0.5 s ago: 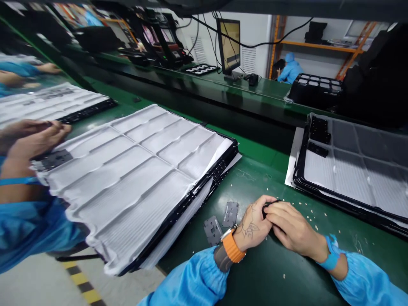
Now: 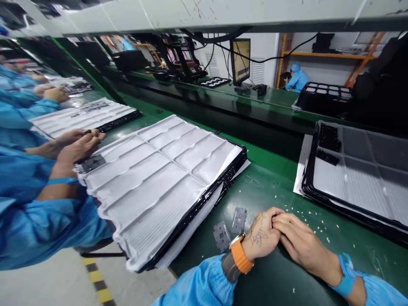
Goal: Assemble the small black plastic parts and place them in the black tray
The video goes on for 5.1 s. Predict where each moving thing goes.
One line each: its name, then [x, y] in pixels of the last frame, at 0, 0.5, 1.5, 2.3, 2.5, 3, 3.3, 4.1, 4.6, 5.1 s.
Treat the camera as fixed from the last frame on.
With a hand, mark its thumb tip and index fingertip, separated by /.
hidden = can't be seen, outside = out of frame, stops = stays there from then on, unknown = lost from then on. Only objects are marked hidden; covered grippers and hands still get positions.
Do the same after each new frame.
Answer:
small black plastic plate: [274, 218] [283, 227] [281, 216] [286, 215] [282, 215] [281, 215] [280, 219] [277, 216] [279, 225] [289, 224]
left hand: [274, 230]/[286, 216] [282, 230]/[289, 217] [284, 221]/[287, 210] [283, 218]/[285, 208] [277, 210]/[280, 209] [278, 209]/[282, 210] [274, 207]/[278, 213] [276, 217]/[278, 209] [279, 224]/[281, 226] [286, 222]/[283, 212]
right hand: [281, 235]/[270, 227] [284, 236]/[278, 229] [289, 211]/[285, 211] [293, 207]/[293, 213] [292, 208]/[290, 212] [290, 210]/[288, 213] [287, 213]/[287, 219] [289, 224]/[289, 230] [290, 221]/[287, 224] [296, 222]/[293, 223]

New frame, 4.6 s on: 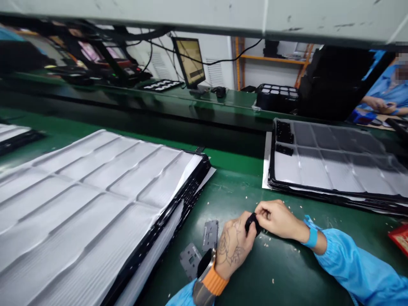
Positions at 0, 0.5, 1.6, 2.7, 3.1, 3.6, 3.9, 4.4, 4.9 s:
small black plastic plate: [252, 223] [259, 220] [285, 154] stops
small black plastic plate: [200, 150] [200, 150] hidden [252, 145] [255, 209] [252, 213] [250, 213] [252, 216] [249, 212]
left hand: [252, 222]/[254, 224] [256, 219]/[253, 210] [246, 174]/[245, 170] [254, 151]/[253, 151] [249, 210]/[253, 203] [253, 209]/[255, 205] [255, 211]/[255, 204] [255, 213]/[257, 206] [251, 209]/[249, 204]
right hand: [261, 216]/[259, 220] [264, 215]/[262, 217] [273, 209]/[263, 212] [275, 208]/[271, 210] [270, 207]/[266, 194] [266, 218]/[264, 210] [266, 220]/[258, 215] [265, 221]/[258, 219] [269, 216]/[268, 218]

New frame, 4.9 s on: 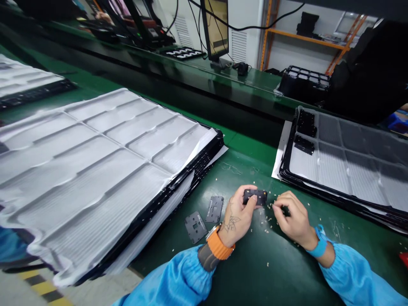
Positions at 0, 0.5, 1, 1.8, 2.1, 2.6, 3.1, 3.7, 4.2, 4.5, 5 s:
small black plastic plate: [255, 197] [259, 203] [259, 205] [259, 205] [262, 207] [261, 203] [261, 198] [267, 203] stops
left hand: [258, 195]/[257, 190] [263, 202]/[267, 199] [260, 206]/[265, 210] [264, 205]/[265, 196] [264, 208]/[267, 198] [263, 204]/[264, 195] [261, 198]/[259, 190] [266, 202]/[266, 194] [266, 202]/[265, 194] [266, 203]/[265, 194] [266, 209]/[269, 197]
right hand: [276, 206]/[275, 208] [267, 215]/[259, 207] [267, 217]/[257, 208] [267, 217]/[260, 212] [268, 216]/[263, 213] [274, 212]/[269, 202] [275, 200]/[273, 189] [275, 202]/[269, 198] [275, 201]/[268, 196] [274, 199]/[267, 196] [275, 197]/[270, 197]

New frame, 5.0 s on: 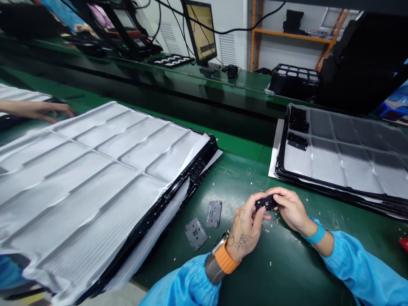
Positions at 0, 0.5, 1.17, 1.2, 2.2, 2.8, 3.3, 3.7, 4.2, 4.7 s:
small black plastic plate: [266, 203] [266, 195] [264, 204] [264, 204] [256, 205] [263, 213] [266, 216] [265, 212] [299, 146] [300, 145]
left hand: [264, 209]/[266, 196] [254, 195]/[255, 193] [257, 196]/[259, 200] [257, 196]/[259, 200] [257, 200]/[259, 195] [263, 211]/[266, 205] [263, 216]/[268, 212] [261, 208]/[261, 192] [262, 215]/[266, 200] [244, 206]/[244, 197]
right hand: [273, 196]/[268, 196] [274, 192]/[270, 190] [270, 201]/[266, 201] [270, 201]/[266, 201] [269, 210]/[268, 216] [270, 206]/[269, 213] [274, 213]/[277, 220] [274, 202]/[274, 206] [297, 149]/[296, 142] [297, 148]/[298, 141]

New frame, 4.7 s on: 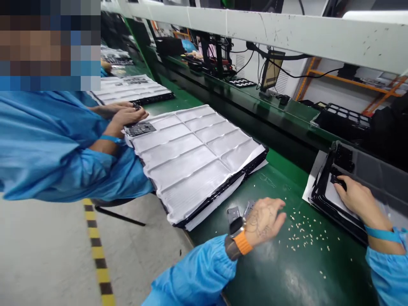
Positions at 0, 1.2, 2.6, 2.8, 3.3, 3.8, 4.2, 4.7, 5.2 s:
small black plastic plate: [249, 209] [291, 219] [281, 212] [280, 213] [282, 214] [284, 220] stops
left hand: [282, 215]/[283, 208] [301, 219]/[295, 218] [295, 209]/[293, 209] [294, 209]/[292, 209] [295, 208]/[292, 208] [294, 219]/[299, 213] [294, 217]/[300, 215] [295, 219]/[298, 219] [296, 220]/[300, 220]
right hand: [335, 183]/[337, 177] [310, 214]/[309, 200] [297, 223]/[294, 217] [297, 224]/[293, 220] [302, 222]/[301, 225] [298, 231]/[293, 218] [296, 229]/[292, 216] [296, 230]/[291, 218] [296, 229]/[290, 224]

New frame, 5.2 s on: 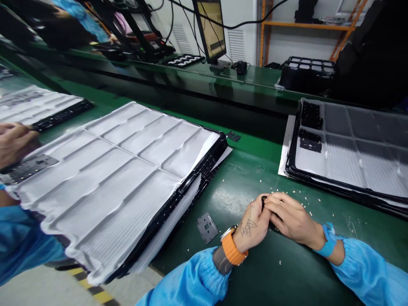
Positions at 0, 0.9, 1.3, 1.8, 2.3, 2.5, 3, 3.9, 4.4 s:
small black plastic plate: [265, 202] [263, 194] [269, 199] [273, 201] [269, 200] [269, 199] [267, 199] [267, 206] [270, 208]
left hand: [271, 203]/[277, 200] [265, 193]/[266, 187] [272, 198]/[271, 191] [275, 201]/[277, 193] [265, 191]/[271, 192] [271, 198]/[272, 190] [266, 192]/[268, 191] [266, 205]/[269, 194] [268, 208]/[271, 195]
right hand: [271, 213]/[263, 210] [281, 189]/[278, 185] [278, 195]/[276, 195] [281, 192]/[279, 197] [277, 194]/[278, 199] [278, 192]/[279, 197] [274, 196]/[277, 201] [280, 212]/[282, 216] [276, 202]/[273, 208]

